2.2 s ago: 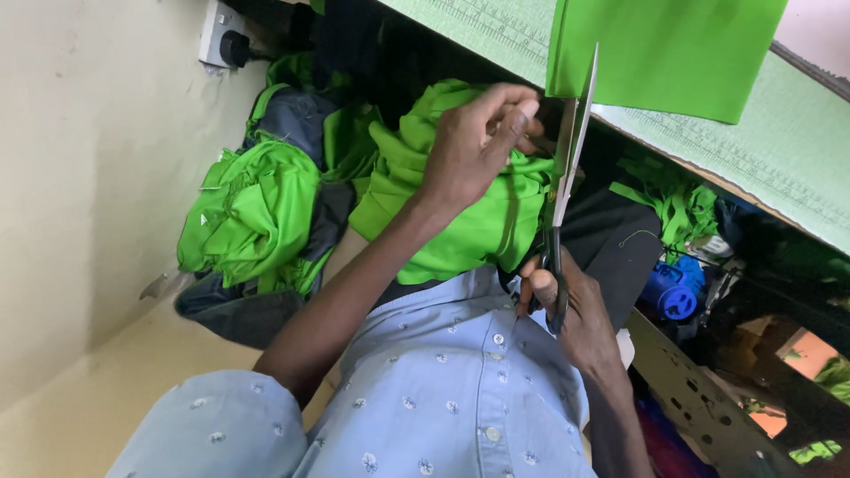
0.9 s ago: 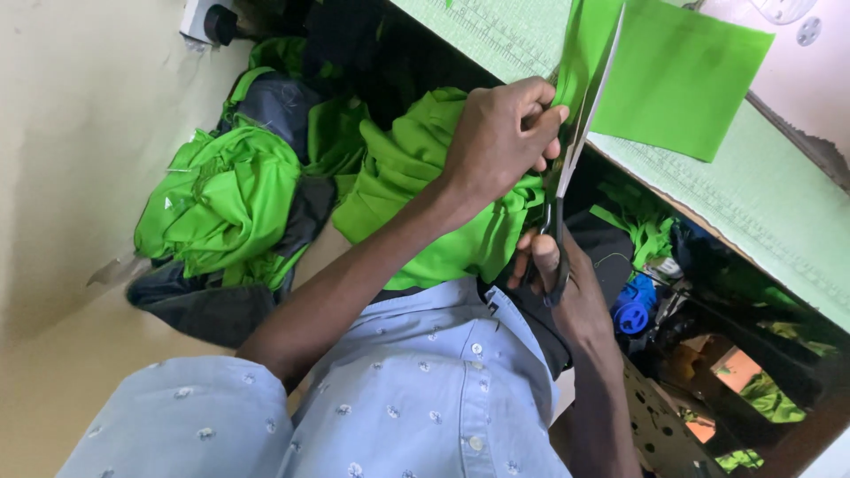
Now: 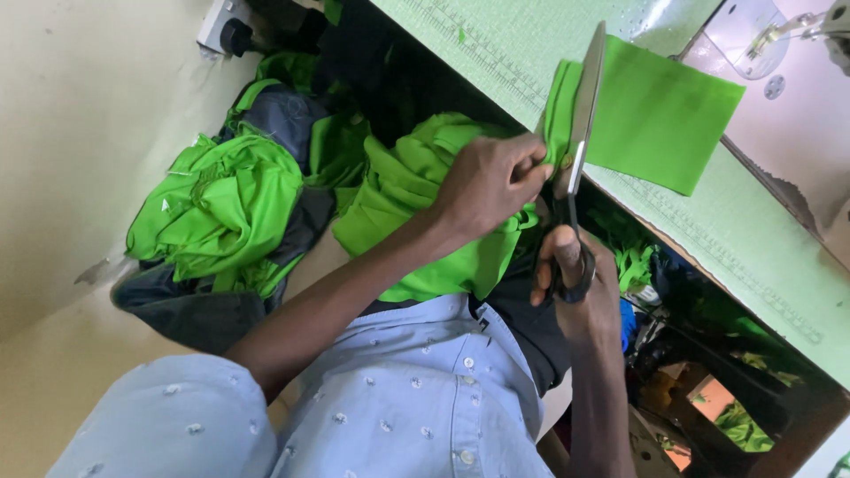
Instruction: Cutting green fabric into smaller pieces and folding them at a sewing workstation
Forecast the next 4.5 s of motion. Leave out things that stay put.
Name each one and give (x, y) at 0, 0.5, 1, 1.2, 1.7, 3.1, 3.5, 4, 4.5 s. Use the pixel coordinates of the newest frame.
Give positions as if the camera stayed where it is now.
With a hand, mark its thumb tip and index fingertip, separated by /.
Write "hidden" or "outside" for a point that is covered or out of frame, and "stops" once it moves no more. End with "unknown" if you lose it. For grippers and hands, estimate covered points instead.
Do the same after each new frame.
black-handled tailor's scissors: (572, 175) (603, 268) (573, 285) (551, 283) (569, 236) (581, 195) (576, 211) (575, 200) (582, 202)
green fabric piece: (651, 113) (665, 136) (578, 78) (577, 78) (580, 94) (573, 87) (574, 99) (574, 91) (565, 92)
left hand: (544, 167)/(543, 168) (633, 160)/(707, 94) (600, 74)/(605, 4) (595, 79)/(596, 14) (591, 99)/(592, 30) (608, 46)/(595, 1) (601, 74)/(603, 10) (597, 85)/(608, 9) (590, 93)/(610, 10)
right hand: (561, 228)/(541, 259) (581, 330)/(547, 333) (580, 348)/(537, 367) (566, 353)/(514, 363) (544, 298)/(524, 300) (548, 252)/(537, 276) (546, 272)/(529, 296) (540, 252)/(534, 282) (555, 260)/(536, 281)

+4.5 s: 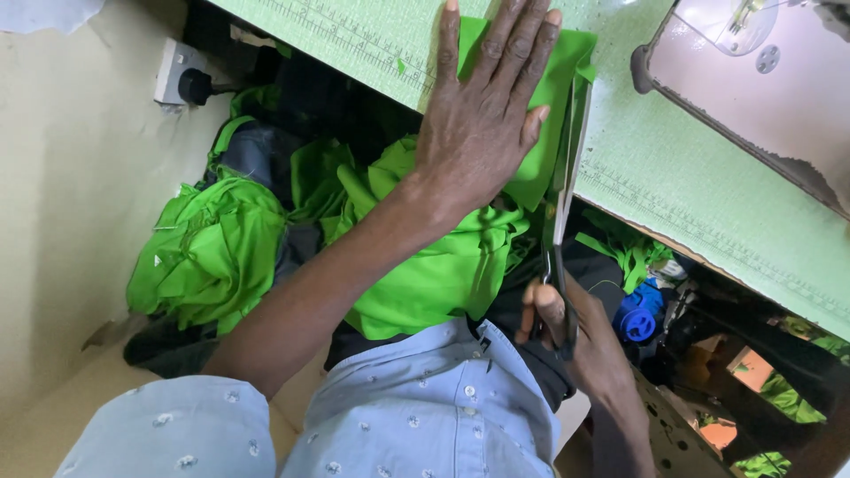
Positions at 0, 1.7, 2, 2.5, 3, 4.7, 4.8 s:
black-handled tailor's scissors: (560, 219) (597, 255) (614, 196) (618, 188) (811, 182) (783, 181) (783, 181)
green fabric piece: (525, 106) (523, 106) (526, 111) (521, 105) (512, 23) hidden hidden
left hand: (552, 103)/(557, 14) (583, 31)/(587, 32) (588, 54)/(604, 4) (588, 46)/outside outside unknown
right hand: (538, 288)/(525, 306) (560, 320)/(546, 324) (581, 279)/(634, 271) (588, 266)/(640, 275) (734, 246)/(771, 261) unknown

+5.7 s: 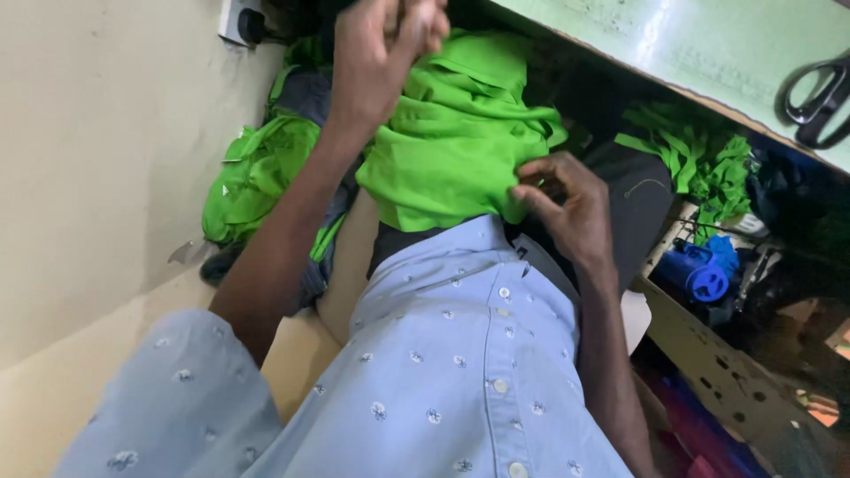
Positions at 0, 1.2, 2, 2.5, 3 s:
right hand: (514, 188)/(524, 168) (559, 225)/(582, 222) (576, 142)/(616, 79) (593, 119)/(650, 34) outside

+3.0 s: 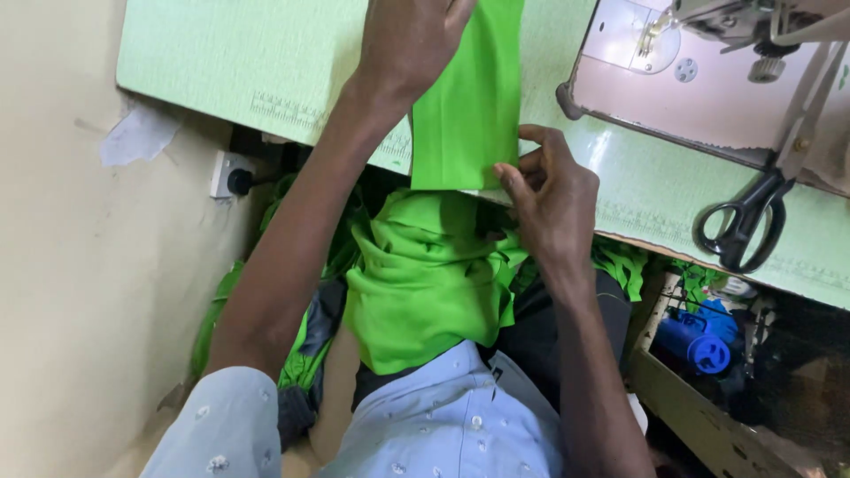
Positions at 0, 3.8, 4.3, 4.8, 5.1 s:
black-handled tailor's scissors: (786, 162) (786, 162) (786, 162) (786, 162) (767, 172)
green fabric piece: (467, 106) (526, 154) (515, 147) (532, 145) (559, 139)
right hand: (497, 167)/(522, 132) (570, 159)/(563, 149) (567, 158)/(558, 151) (618, 146)/(613, 161) (714, 224)/(734, 219)

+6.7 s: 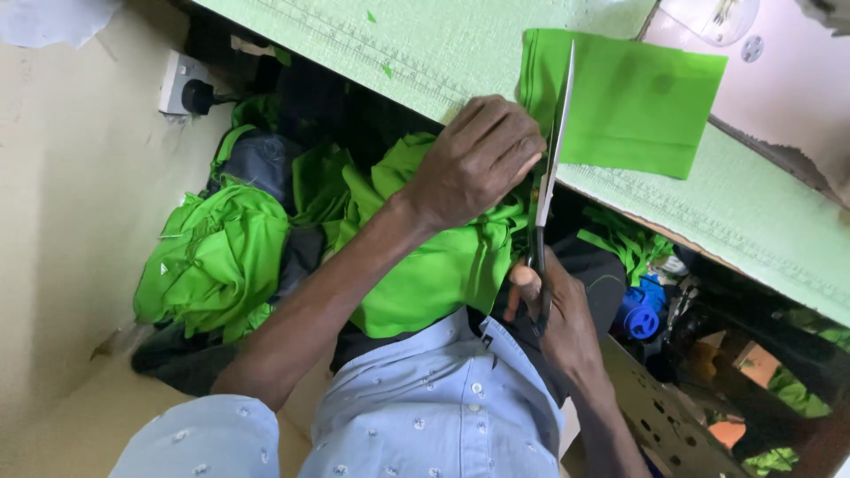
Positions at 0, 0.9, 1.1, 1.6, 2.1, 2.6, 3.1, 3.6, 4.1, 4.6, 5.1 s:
black-handled tailor's scissors: (543, 199) (595, 257) (617, 298) (551, 312) (556, 239) (556, 226) (559, 236) (550, 216) (551, 184) (554, 155) (580, 187)
green fabric piece: (624, 104) (641, 128) (628, 126) (540, 71) (537, 87) (536, 84) (536, 85) (532, 77) (524, 89) (517, 88) (517, 106)
left hand: (541, 145)/(538, 140) (611, 151)/(635, 98) (607, 148)/(659, 64) (559, 86)/outside (552, 95)/(537, 19) (549, 95)/(537, 18) (552, 89)/(538, 7) (550, 57)/outside (547, 74)/outside (541, 90)/(545, 1) (541, 57)/(541, 21)
right hand: (517, 275)/(507, 286) (568, 318)/(544, 325) (584, 351)/(555, 354) (570, 376)/(522, 404) (536, 318)/(513, 315) (532, 305)/(519, 313) (536, 311)/(525, 333) (521, 287)/(519, 311) (519, 260)/(512, 279) (518, 237)/(513, 257) (534, 257)/(508, 277)

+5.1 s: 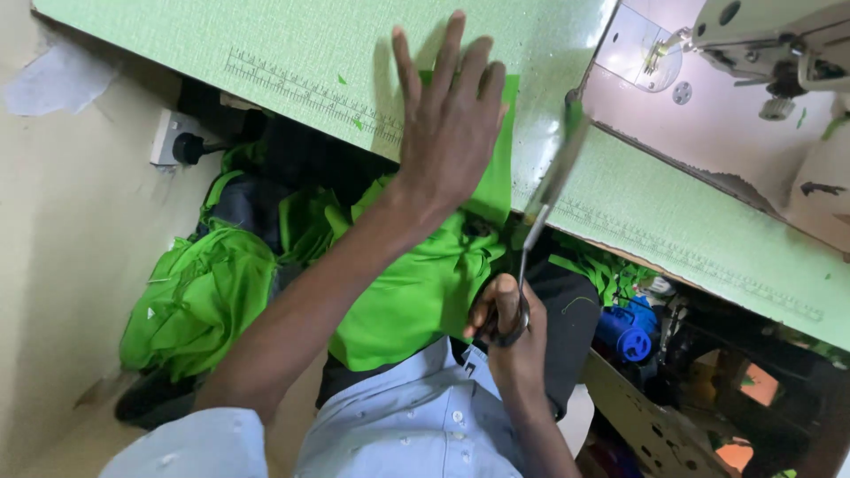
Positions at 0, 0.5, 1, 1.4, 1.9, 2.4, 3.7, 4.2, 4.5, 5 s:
black-handled tailor's scissors: (538, 219) (597, 260) (639, 272) (636, 260) (573, 218) (568, 196) (765, 189) stops
green fabric piece: (485, 146) (485, 155) (491, 162) (484, 165) (482, 157) (478, 157) (475, 133) outside hidden hidden
left hand: (503, 103)/(499, 73) (498, 73)/(508, 66) (509, 90)/(523, 66) (504, 95)/(514, 68) (505, 102)/(502, 50) (499, 98)/(485, 26) (454, 137)/(463, 92) outside unknown
right hand: (508, 284)/(487, 304) (520, 320)/(548, 334) (540, 322)/(573, 324) (544, 307)/(586, 308) (555, 297)/(604, 290) (541, 278)/(603, 274) (520, 118)/(499, 90) outside (551, 88)/(556, 90) (469, 310)/(479, 299)

